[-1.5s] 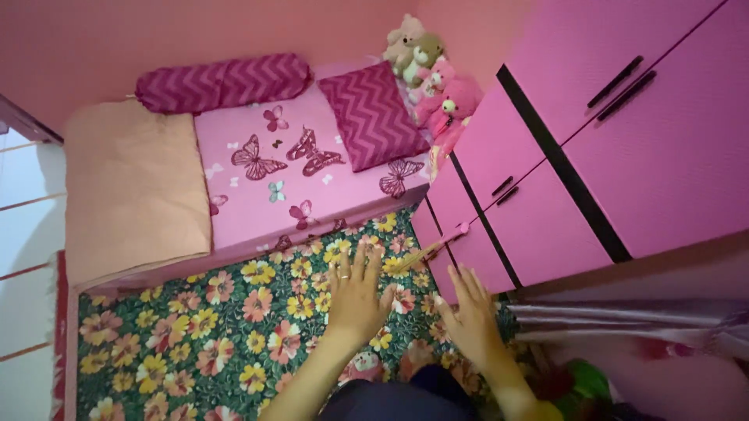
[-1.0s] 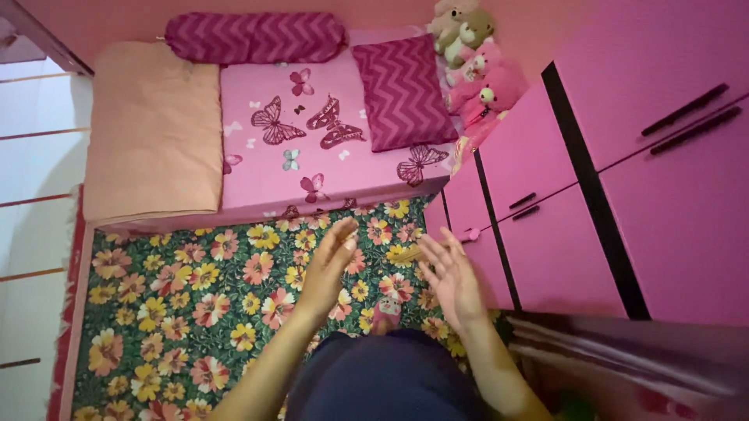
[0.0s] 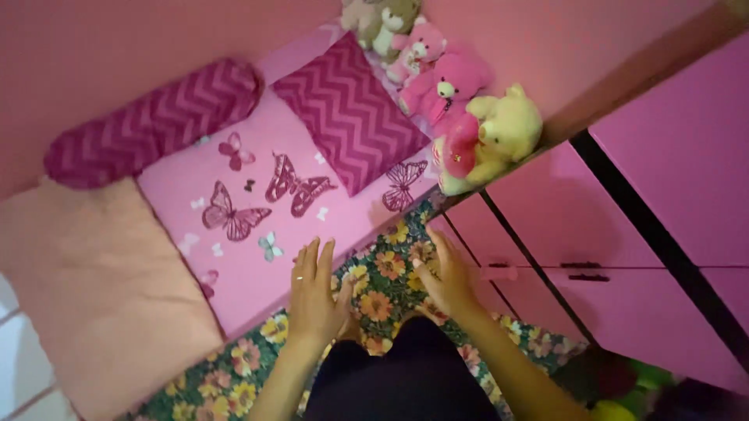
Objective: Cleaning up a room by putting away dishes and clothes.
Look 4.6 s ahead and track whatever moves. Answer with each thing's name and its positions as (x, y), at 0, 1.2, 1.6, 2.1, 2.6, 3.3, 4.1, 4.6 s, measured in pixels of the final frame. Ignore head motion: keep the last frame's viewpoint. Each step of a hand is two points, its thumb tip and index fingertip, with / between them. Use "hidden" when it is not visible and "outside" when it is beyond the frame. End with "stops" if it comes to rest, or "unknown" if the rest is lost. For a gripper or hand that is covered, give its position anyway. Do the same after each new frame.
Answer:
yellow teddy bear with heart: (491, 138) (497, 132) (496, 151) (493, 157) stops
bright pink teddy bear: (445, 89) (445, 89) (445, 89) (443, 88) (432, 99) (418, 93) stops
left hand: (351, 279)/(329, 241) (459, 124)/(463, 104) (503, 129)/(511, 110) (449, 85)/(439, 70) (432, 95)/(428, 94) (352, 130)/(338, 134) (334, 126)/(323, 129) (342, 164)/(341, 166)
right hand: (416, 260)/(428, 227) (494, 129)/(520, 120) (505, 145)/(523, 139) (466, 97)/(487, 93) unknown

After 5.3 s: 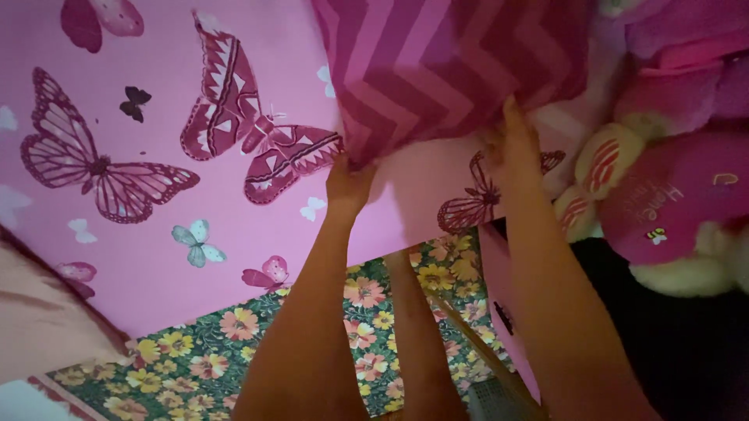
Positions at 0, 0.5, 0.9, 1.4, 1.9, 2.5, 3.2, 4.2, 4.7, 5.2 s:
magenta zigzag square pillow: (451, 64) (361, 61) (361, 61) (361, 61) (361, 61) (361, 61) hidden hidden hidden hidden
left hand: (371, 163)/(354, 151) (347, 180)/(339, 177) (375, 187)/(368, 164) outside unknown
right hand: (524, 98)/(508, 103) (518, 115)/(511, 118) (486, 124)/(489, 138) outside unknown

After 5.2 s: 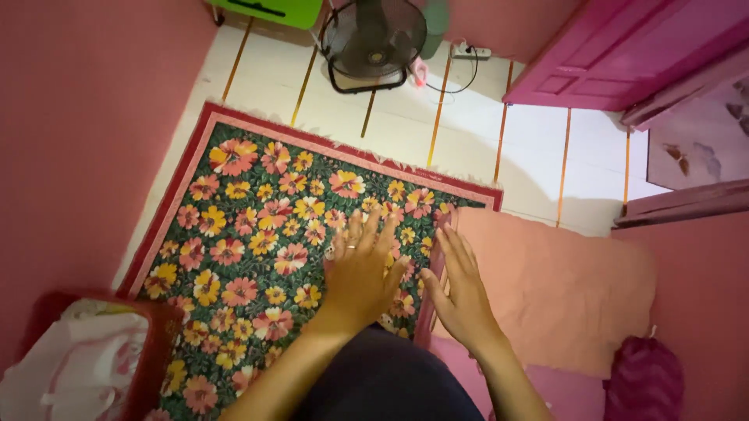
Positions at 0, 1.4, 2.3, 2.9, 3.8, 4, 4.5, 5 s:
left hand: (407, 258)/(391, 215) (389, 41)/(384, 4) (473, 5)/outside outside outside outside outside outside
right hand: (424, 272)/(441, 232) (420, 54)/(435, 29) (494, 25)/(512, 5) outside outside outside outside outside

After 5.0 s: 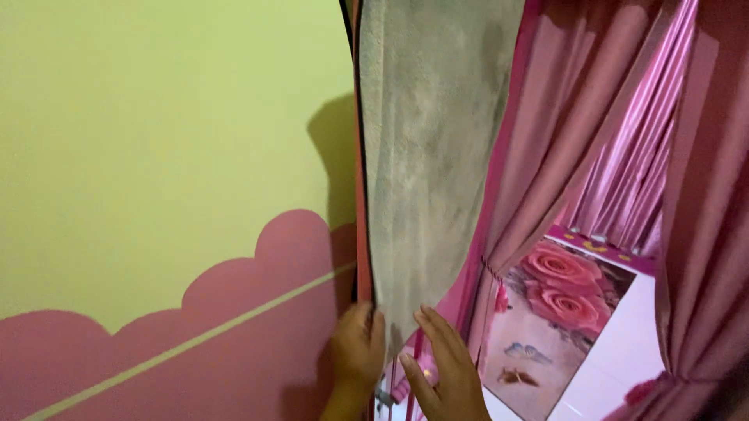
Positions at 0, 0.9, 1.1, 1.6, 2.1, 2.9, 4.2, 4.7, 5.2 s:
pale green towel with dark trim: (433, 158) (408, 203) (408, 239) (429, 245) outside outside hidden hidden hidden
left hand: (382, 315)/(370, 301) (416, 383)/(381, 342) (434, 291)/(402, 262) (527, 370)/(519, 367) outside outside unknown
right hand: (404, 359)/(419, 316) (431, 399)/(425, 387) outside/(452, 410) (542, 417)/(537, 413) outside outside unknown

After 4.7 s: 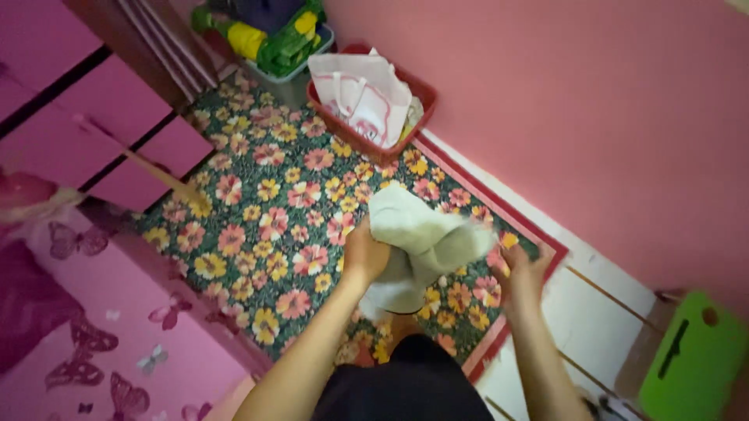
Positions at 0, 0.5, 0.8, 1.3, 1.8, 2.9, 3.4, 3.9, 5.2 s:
pale green towel with dark trim: (419, 243) (423, 119) (407, 99) (446, 47) (379, 20) (383, 80) (383, 80) (383, 80) hidden
left hand: (392, 228)/(393, 213) (413, 96)/(401, 90) (402, 88)/(399, 7) outside outside (379, 49)/(386, 38) (403, 47)/(431, 38) (348, 154)/(385, 154) (470, 382)/outside
right hand: (509, 242)/(530, 234) (446, 137)/(468, 108) (417, 93)/(417, 51) (452, 29)/(471, 26) (399, 16)/(415, 14) (390, 62)/(405, 57) (412, 78)/(440, 78) (339, 173)/(367, 191) (408, 391)/outside

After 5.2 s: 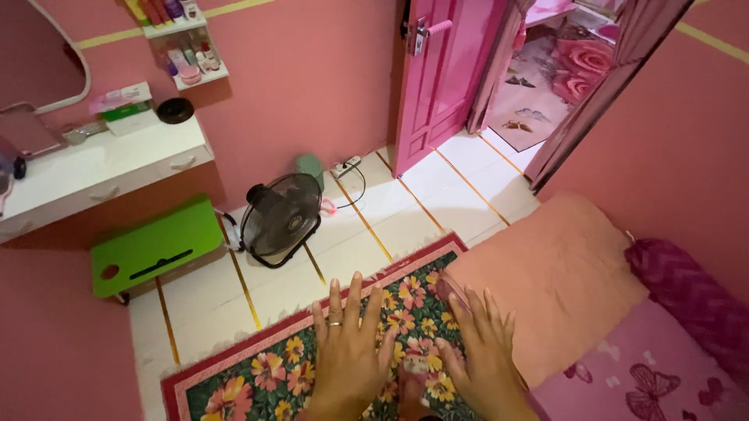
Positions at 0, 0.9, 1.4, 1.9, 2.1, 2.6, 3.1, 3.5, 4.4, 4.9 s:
left hand: (393, 333)/(377, 285) (377, 154)/(364, 128) (360, 62)/(353, 37) (381, 7)/outside outside outside outside outside outside outside
right hand: (440, 342)/(454, 296) (400, 151)/(402, 121) (379, 68)/(389, 45) (391, 6)/outside outside outside outside outside outside outside

